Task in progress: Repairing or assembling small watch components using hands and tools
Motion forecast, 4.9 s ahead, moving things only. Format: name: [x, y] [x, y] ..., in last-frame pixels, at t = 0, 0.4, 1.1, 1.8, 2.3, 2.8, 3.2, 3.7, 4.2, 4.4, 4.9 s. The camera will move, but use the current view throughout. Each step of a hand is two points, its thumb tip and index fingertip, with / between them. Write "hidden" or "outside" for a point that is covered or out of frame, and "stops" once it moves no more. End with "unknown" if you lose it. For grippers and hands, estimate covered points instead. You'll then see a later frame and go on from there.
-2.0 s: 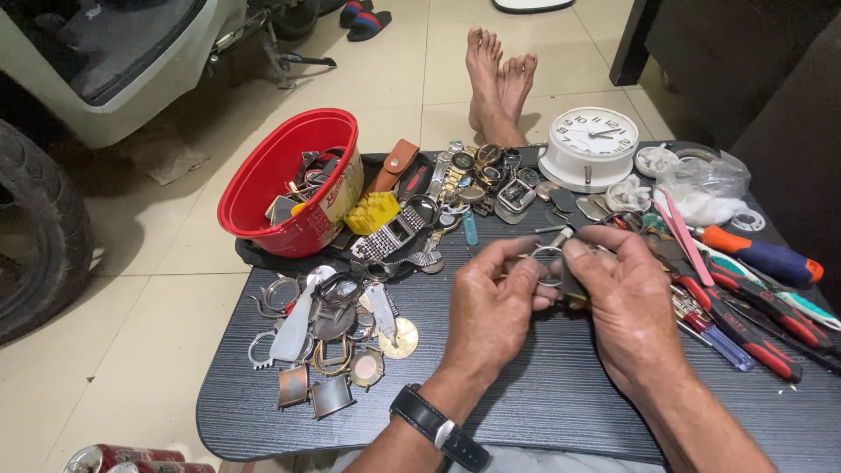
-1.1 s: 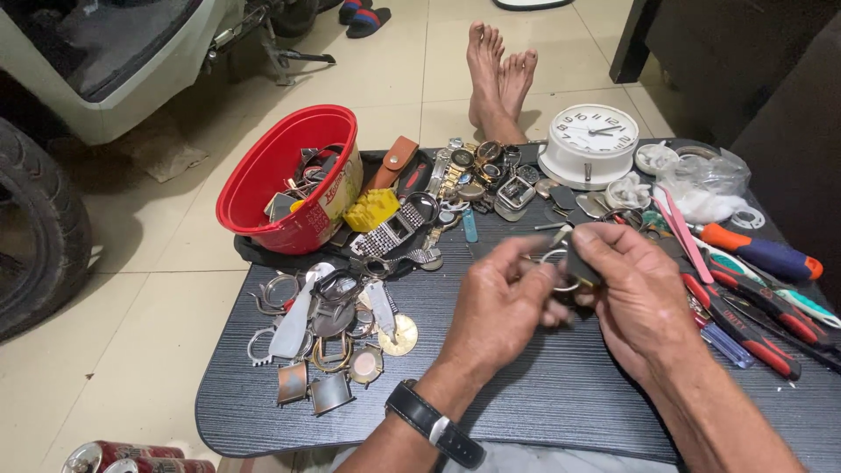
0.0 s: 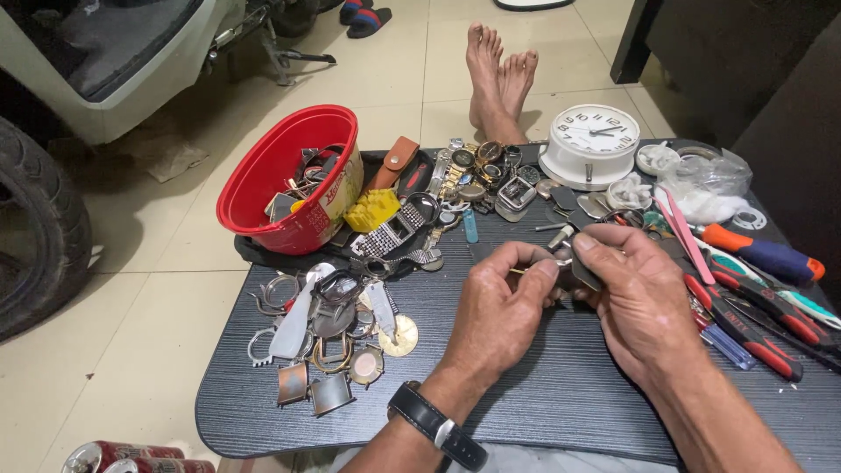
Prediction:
silver metal watch case: [541, 268] [543, 273] [551, 275] [552, 274] [548, 275] [551, 275] [546, 272] [546, 270] [553, 273] [557, 275] [560, 278]
small dark sandpaper piece: [585, 268] [568, 274] [577, 276] [568, 258] [567, 260] [562, 268] [557, 268] [559, 267] [564, 266] stops
right hand: [588, 246]/[583, 231] [573, 257]/[581, 238] [584, 251]/[588, 230] [577, 254]/[584, 231] [583, 252]/[589, 248] [569, 259]/[576, 259] [569, 257]/[579, 253] stops

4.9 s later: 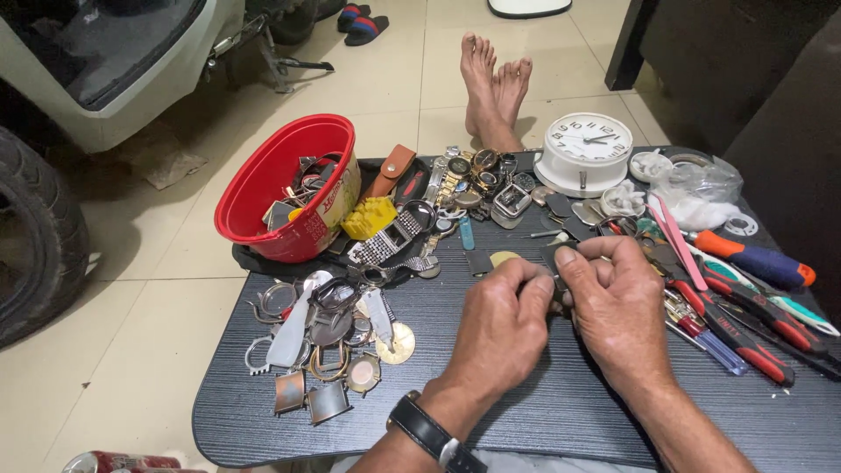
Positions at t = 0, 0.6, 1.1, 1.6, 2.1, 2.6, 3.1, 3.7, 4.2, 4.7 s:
left hand: [542, 285]/[548, 290] [536, 279]/[541, 288] [541, 283]/[545, 293] [549, 289]/[553, 296] [545, 284]/[548, 289] [529, 274]/[536, 278] [541, 283]/[547, 294] [534, 279]/[540, 291] [534, 274]/[541, 278] [530, 277]/[541, 284]

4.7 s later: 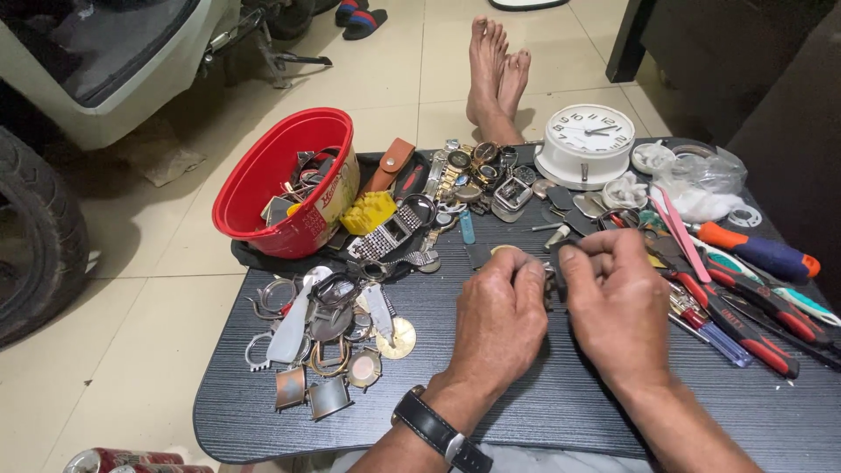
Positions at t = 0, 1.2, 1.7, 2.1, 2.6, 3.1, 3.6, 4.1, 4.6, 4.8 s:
small dark sandpaper piece: [561, 263] [563, 256] [555, 264] [548, 272] [579, 251] [562, 255] [550, 265] [561, 255] [558, 262] [555, 265]
left hand: [530, 269]/[542, 276] [553, 263]/[547, 278] [537, 267]/[547, 274] [531, 267]/[537, 274] [538, 264]/[551, 268] [541, 264]/[559, 276] [529, 257]/[541, 276] [549, 268]/[554, 282] [553, 293]/[560, 281] [543, 296]/[554, 287]
right hand: [569, 254]/[583, 250] [570, 252]/[571, 239] [562, 259]/[569, 248] [556, 264]/[565, 256] [593, 242]/[604, 234] [569, 240]/[579, 233] [556, 255]/[565, 249] [569, 250]/[577, 242] [560, 248]/[572, 243] [560, 248]/[570, 244]

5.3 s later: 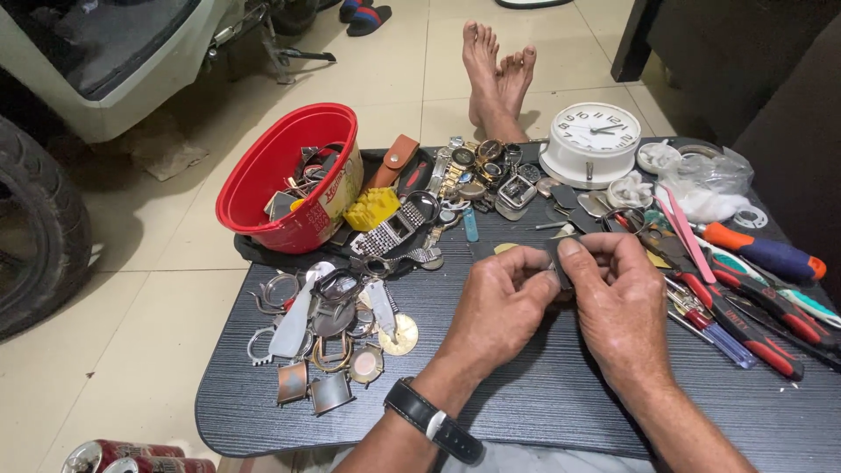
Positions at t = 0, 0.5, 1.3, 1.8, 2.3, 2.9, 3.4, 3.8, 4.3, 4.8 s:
small dark sandpaper piece: [561, 263] [570, 258] [559, 263] [556, 262] [566, 258] [583, 247] [563, 268] [578, 265] [571, 264] [564, 272]
left hand: [552, 284]/[561, 274] [553, 283]/[571, 274] [546, 284]/[562, 280] [544, 294]/[562, 282] [549, 302]/[562, 278] [548, 277]/[562, 286] [545, 272]/[544, 291] [546, 261]/[543, 288] [554, 273]/[561, 288] [545, 265]/[554, 279]
right hand: [561, 249]/[574, 248] [581, 240]/[593, 244] [565, 250]/[576, 253] [561, 251]/[574, 255] [570, 240]/[584, 246] [600, 233]/[610, 242] [575, 255]/[586, 253] [592, 250]/[593, 251] [578, 253]/[575, 250] [569, 255]/[571, 255]

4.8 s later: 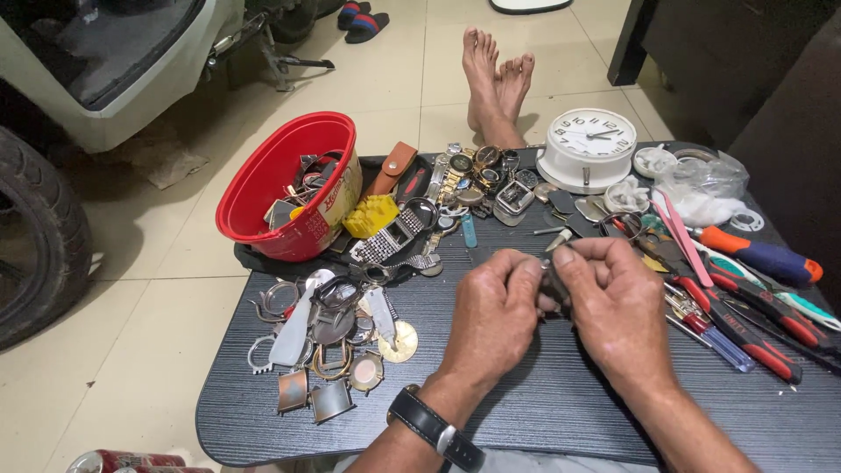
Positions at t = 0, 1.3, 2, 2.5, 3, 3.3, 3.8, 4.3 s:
right hand: [562, 259]/[565, 259] [562, 256]/[568, 255] [563, 254]/[567, 253] [560, 263]/[561, 265] [561, 264]/[565, 270] [558, 268]/[562, 270] [572, 249]/[580, 248] [565, 252]/[572, 252]

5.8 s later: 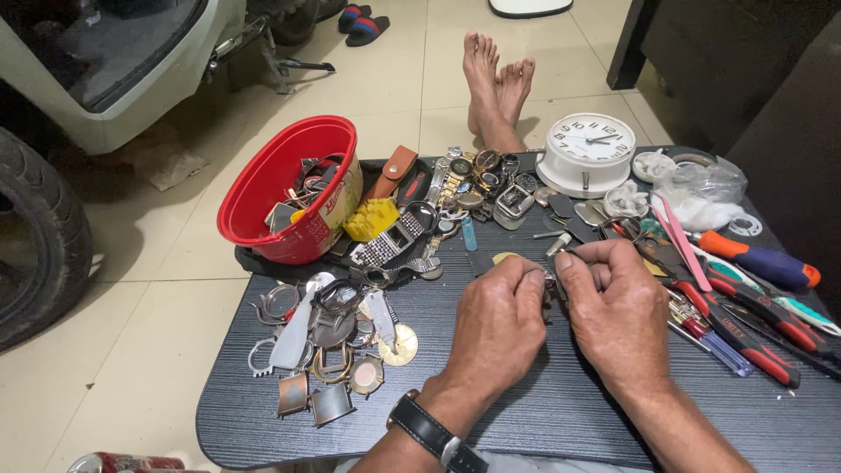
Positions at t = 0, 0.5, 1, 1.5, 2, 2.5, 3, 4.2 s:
left hand: [537, 279]/[540, 290] [542, 281]/[543, 293] [533, 275]/[535, 286] [535, 277]/[533, 288] [530, 260]/[528, 272] [533, 271]/[543, 279] [538, 274]/[548, 281] [531, 271]/[549, 281]

